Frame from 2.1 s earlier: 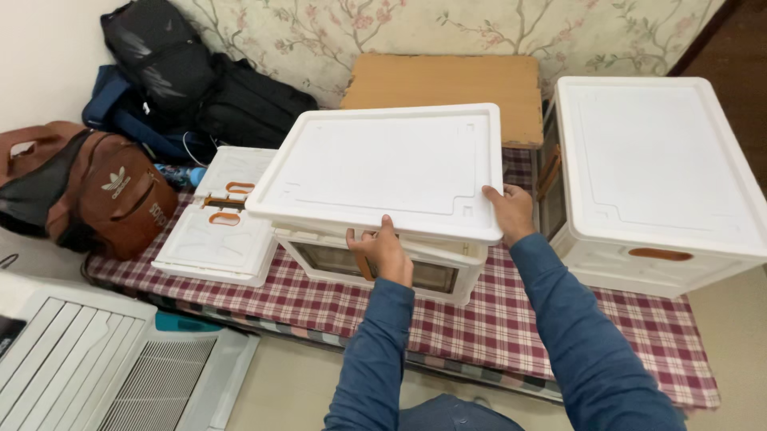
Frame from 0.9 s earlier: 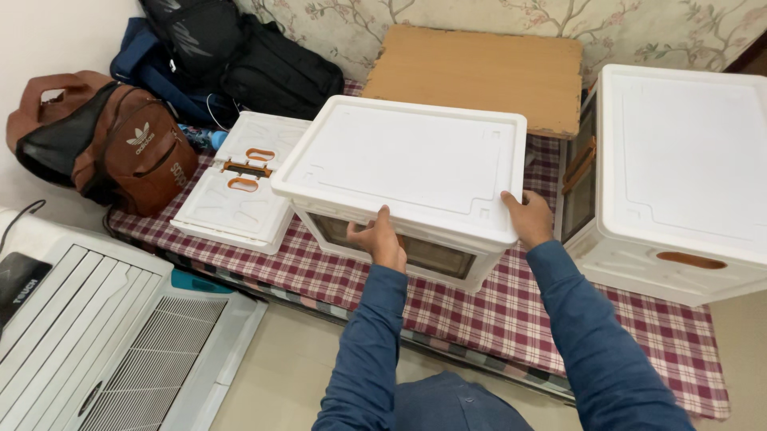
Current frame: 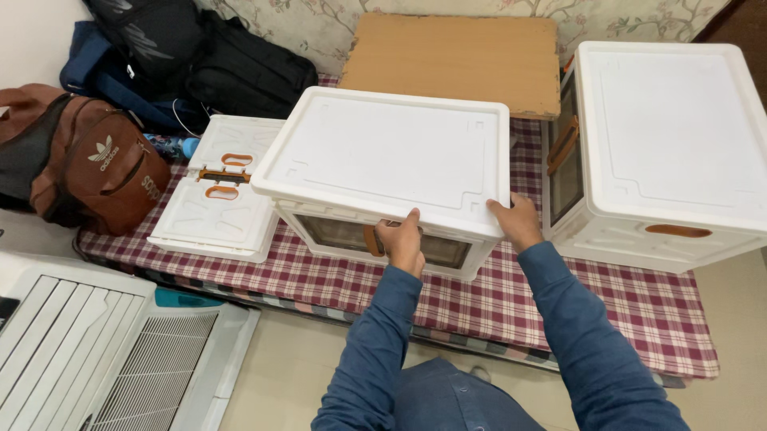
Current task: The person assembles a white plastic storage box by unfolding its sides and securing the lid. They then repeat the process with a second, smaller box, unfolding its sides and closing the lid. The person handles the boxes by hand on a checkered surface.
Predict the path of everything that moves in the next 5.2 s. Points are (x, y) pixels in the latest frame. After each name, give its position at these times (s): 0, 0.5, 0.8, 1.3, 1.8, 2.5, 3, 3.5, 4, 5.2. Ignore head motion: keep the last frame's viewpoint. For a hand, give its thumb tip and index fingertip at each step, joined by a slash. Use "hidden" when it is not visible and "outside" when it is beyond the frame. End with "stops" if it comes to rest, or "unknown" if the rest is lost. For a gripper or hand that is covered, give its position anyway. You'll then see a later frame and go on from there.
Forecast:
white rectangular plastic lid: (391, 154) (394, 160) (390, 154) (404, 128) (480, 103) (597, 138) (617, 154) (640, 169) stops
white folding storage box with tinted doors: (383, 237) (383, 237) (383, 237) (383, 237) (383, 237) (383, 237) (383, 237) (383, 237) (396, 211) (404, 190)
left hand: (416, 211)/(396, 216) (449, 219)/(421, 220) (474, 214)/(445, 216) (494, 204)/(466, 203) (579, 196)/(544, 183) (665, 220)/(643, 201) (628, 222)/(609, 209) (441, 222)/(438, 215) (410, 233)/(402, 223) (495, 202)/(497, 192)
right hand: (491, 202)/(493, 198) (496, 201)/(498, 199) (496, 196)/(495, 193) (522, 179)/(531, 159) (618, 179)/(629, 164) (707, 224)/(716, 218) (708, 268)/(680, 245) (521, 243)/(510, 243) (441, 217)/(436, 219) (498, 211)/(502, 204)

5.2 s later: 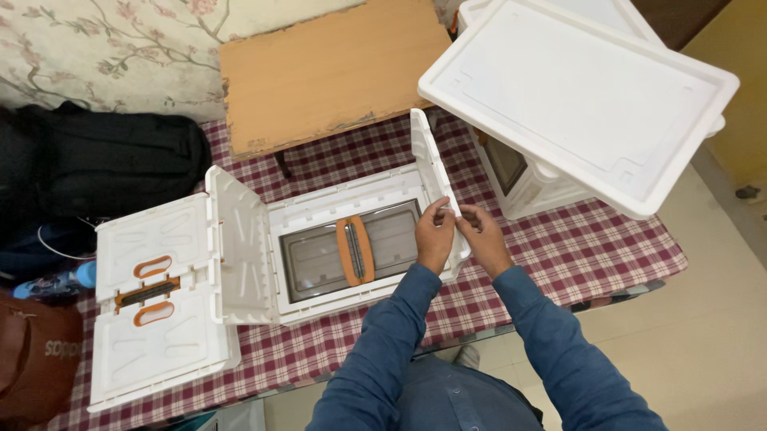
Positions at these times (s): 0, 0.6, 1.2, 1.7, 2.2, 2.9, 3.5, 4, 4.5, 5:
white folding storage box with tinted doors: (354, 243) (346, 237) (352, 241) (356, 246) (350, 253) (348, 296) (340, 294) (331, 295) (333, 274) (335, 245)
left hand: (451, 212)/(448, 198) (436, 211)/(430, 202) (326, 244)/(321, 239) (311, 243)/(308, 239) (295, 267)/(293, 260) (240, 354)/(227, 347) (252, 332)/(219, 322) (252, 344)/(218, 329) (251, 302)/(241, 287) (237, 295)/(231, 283)
right hand: (458, 220)/(459, 209) (415, 220)/(418, 201) (343, 224)/(344, 210) (334, 224)/(340, 213) (321, 243)/(330, 230) (322, 317)/(328, 305) (329, 321)/(329, 307) (324, 325)/(329, 309) (318, 277)/(325, 257) (315, 303)/(307, 287)

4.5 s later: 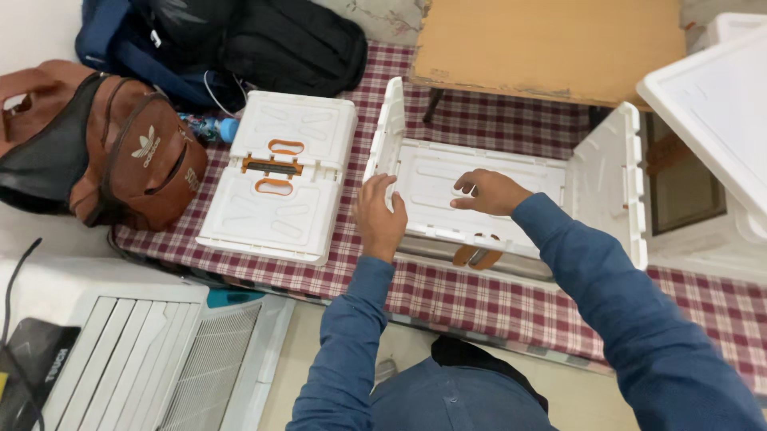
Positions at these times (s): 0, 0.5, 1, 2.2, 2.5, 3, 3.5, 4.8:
white folding storage box with tinted doors: (485, 204) (483, 202) (475, 207) (496, 204) (502, 198) (505, 204) (505, 209) (457, 213)
left hand: (396, 196)/(393, 179) (378, 186)/(376, 174) (373, 192)/(373, 177) (370, 200)/(350, 180) (378, 142)/(354, 129) (388, 105)/(383, 77) (391, 97)/(389, 75) (556, 125)/(583, 89)
right hand: (455, 204)/(461, 189) (412, 230)/(409, 214) (407, 233)/(394, 206) (423, 151)/(414, 135) (431, 111)/(433, 103) (439, 94)/(446, 91) (441, 89)/(447, 83) (609, 116)/(628, 95)

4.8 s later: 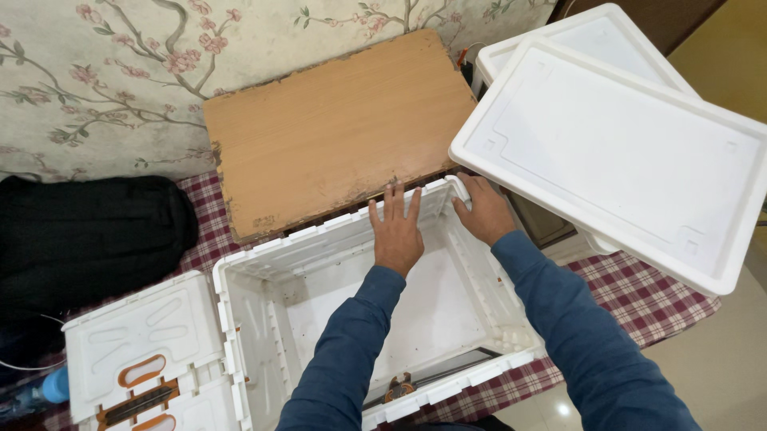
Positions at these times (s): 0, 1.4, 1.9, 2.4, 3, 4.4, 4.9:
white rectangular plastic lid: (614, 156) (614, 156) (612, 151) (575, 153) (431, 333) (382, 355) (384, 343)
white folding storage box with tinted doors: (378, 314) (370, 287) (378, 317) stops
left hand: (413, 228)/(417, 188) (479, 235)/(475, 203) (497, 237)/(488, 207) (527, 230)/(499, 201) (387, 419)/(384, 402) (326, 401)/(321, 380) (352, 394)/(345, 375)
right hand: (455, 201)/(460, 174) (545, 200)/(534, 198) (568, 196)/(559, 191) (566, 235)/(551, 219) (587, 396)/(546, 347) (581, 329)/(555, 298) (557, 334)/(546, 317)

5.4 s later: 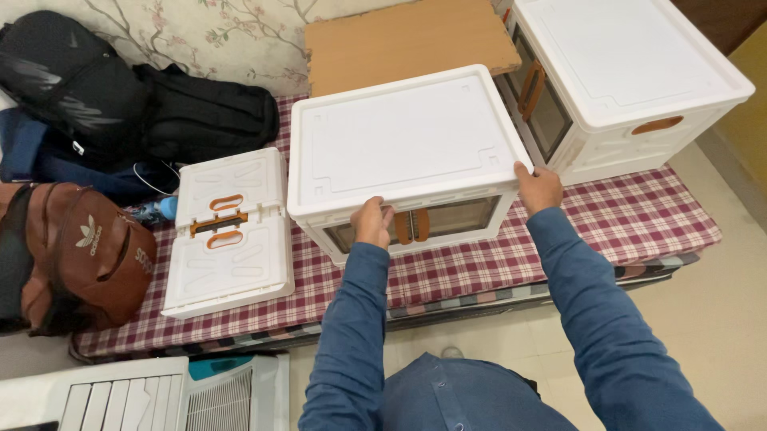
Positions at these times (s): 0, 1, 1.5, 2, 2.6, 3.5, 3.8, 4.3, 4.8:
white rectangular plastic lid: (401, 139) (402, 141) (407, 137) (399, 133) (397, 151) stops
left hand: (380, 198)/(378, 200) (473, 200)/(473, 181) (471, 196)/(472, 178) (460, 174)/(461, 161) (435, 115)/(441, 103) (435, 83)/(426, 77) (407, 79)/(404, 91) (363, 90)/(357, 92) (315, 103)/(308, 104)
right hand: (518, 164)/(523, 179) (520, 162)/(519, 170) (522, 164)/(518, 169) (503, 136)/(502, 149) (492, 94)/(492, 108) (469, 63)/(474, 78) (463, 69)/(470, 81) (434, 75)/(432, 72) (396, 83)/(394, 83)

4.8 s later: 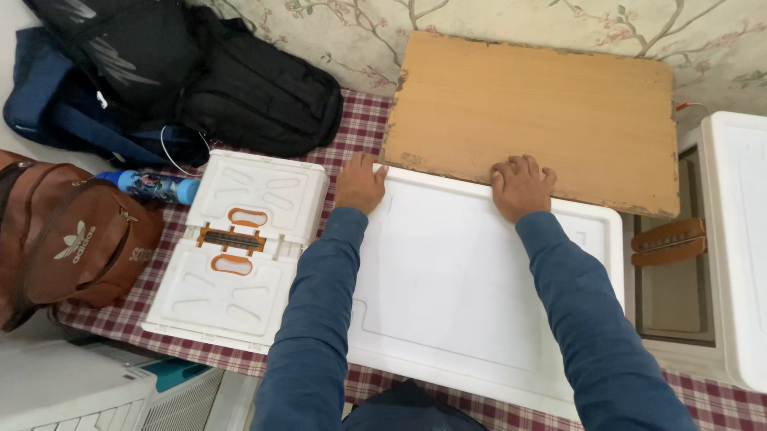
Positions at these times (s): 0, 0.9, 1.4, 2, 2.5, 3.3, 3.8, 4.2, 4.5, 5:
white rectangular plastic lid: (467, 287) (474, 263) (473, 256) (469, 255) (466, 253) (465, 253) (456, 247) (414, 227) (419, 229) (451, 244)
white folding storage box with tinted doors: hidden hidden hidden hidden hidden hidden (361, 253) (352, 265) (359, 261) (348, 268)
left hand: (385, 168)/(375, 161) (346, 169)/(363, 163) (355, 169)/(367, 165) (355, 171)/(372, 166) (356, 172)/(373, 165) (356, 171)/(375, 170) (356, 167)/(375, 169) (363, 174)/(367, 158) (369, 164)/(369, 155) (370, 166)/(366, 152)
right hand: (499, 177)/(496, 170) (352, 148)/(363, 153) (344, 153)/(354, 152) (347, 153)/(352, 152) (344, 142)/(359, 155) (348, 142)/(363, 156) (341, 126)/(353, 142) (346, 117)/(350, 131) (349, 119)/(354, 133) (348, 127)/(357, 140)

